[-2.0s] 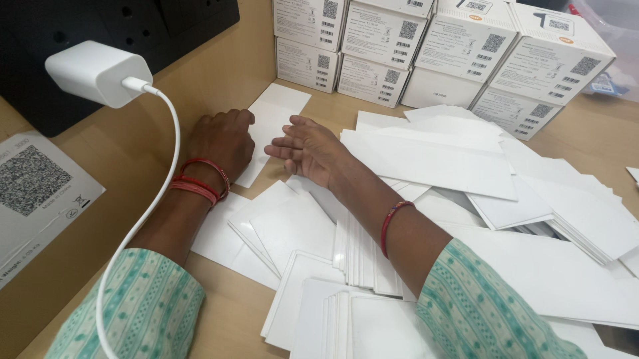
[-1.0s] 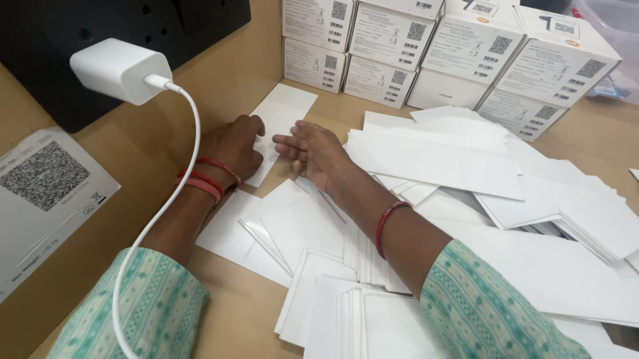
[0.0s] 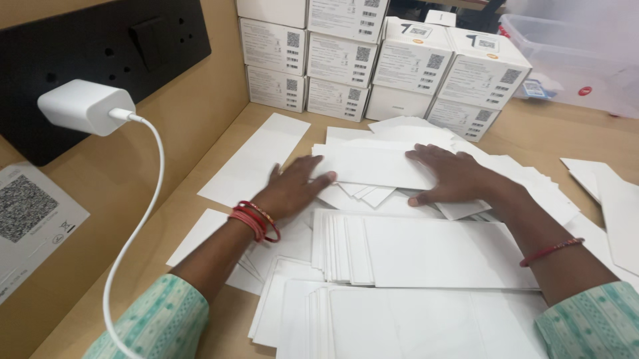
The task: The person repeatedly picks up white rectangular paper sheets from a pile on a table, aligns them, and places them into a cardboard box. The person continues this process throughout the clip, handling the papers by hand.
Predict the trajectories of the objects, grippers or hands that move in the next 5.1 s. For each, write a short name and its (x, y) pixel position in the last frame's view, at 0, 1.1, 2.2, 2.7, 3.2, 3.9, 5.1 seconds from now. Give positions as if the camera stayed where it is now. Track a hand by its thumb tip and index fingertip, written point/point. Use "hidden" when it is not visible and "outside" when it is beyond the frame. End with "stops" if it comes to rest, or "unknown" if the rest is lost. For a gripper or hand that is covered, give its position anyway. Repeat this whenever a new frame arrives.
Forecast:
bunch of white paper sheets: (377, 166) (349, 160) (335, 156) (342, 164) (345, 167) (343, 164) (346, 173)
left hand: (332, 174)/(317, 157) (350, 164)/(334, 151) (333, 160)/(326, 154) (346, 169)/(330, 157) (341, 166)/(333, 162) (335, 165)/(330, 158) (342, 167)/(331, 158)
right hand: (410, 207)/(406, 152) (402, 164)/(394, 166) (396, 161)/(421, 140) (408, 163)/(414, 145) (411, 180)/(424, 150) (471, 126)/(476, 126) (412, 170)/(420, 161)

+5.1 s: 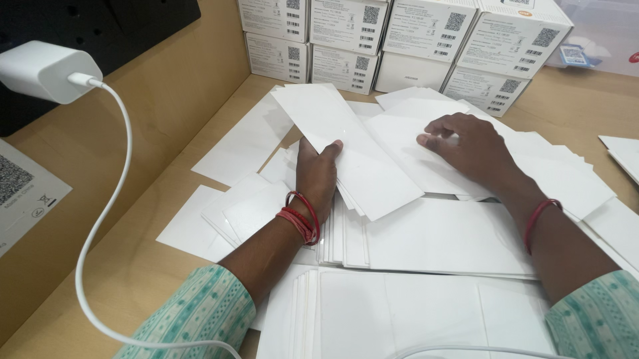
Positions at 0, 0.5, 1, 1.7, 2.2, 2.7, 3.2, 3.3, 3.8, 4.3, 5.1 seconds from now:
bunch of white paper sheets: (346, 151) (343, 147) (345, 148) (345, 151) (347, 153) (347, 155) (347, 154) (347, 154) (346, 154) (346, 152) (417, 67)
left hand: (339, 144)/(329, 133) (331, 141)/(325, 133) (330, 135)/(326, 130) (327, 139)/(321, 133) (325, 138)/(323, 136) (328, 141)/(321, 134) (329, 140)/(323, 133) (329, 140)/(322, 134) (329, 140)/(323, 134) (327, 136)/(321, 133) (388, 159)/(370, 136)
right hand: (419, 147)/(430, 138) (433, 169)/(446, 146) (465, 98)/(456, 99) (395, 142)/(393, 132) (396, 152)/(405, 148) (392, 156)/(406, 156) (418, 186)/(410, 136) (429, 185)/(431, 131) (433, 136)/(452, 112) (371, 140)/(371, 131) (466, 88)/(428, 73)

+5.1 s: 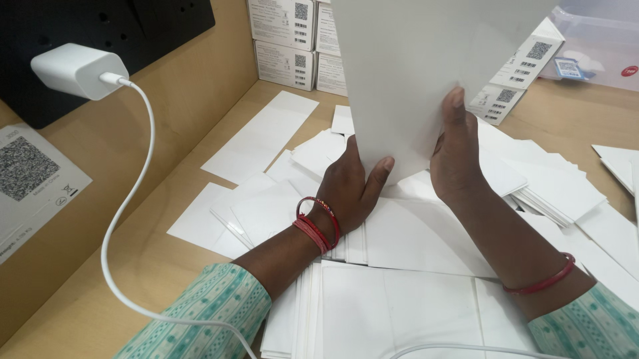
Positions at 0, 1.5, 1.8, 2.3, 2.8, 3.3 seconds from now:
bunch of white paper sheets: (419, 75) (427, 49) (526, 118) (511, 171) (485, 185) (524, 183)
left hand: (390, 159)/(373, 137) (362, 160)/(361, 148) (372, 176)/(372, 171) (379, 182)/(373, 183) (381, 184)/(375, 184) (390, 191)/(395, 163)
right hand: (462, 95)/(430, 80) (405, 133)/(411, 121) (489, 210)/(498, 199) (480, 230)/(486, 212) (484, 227)/(477, 217) (544, 203)/(502, 195)

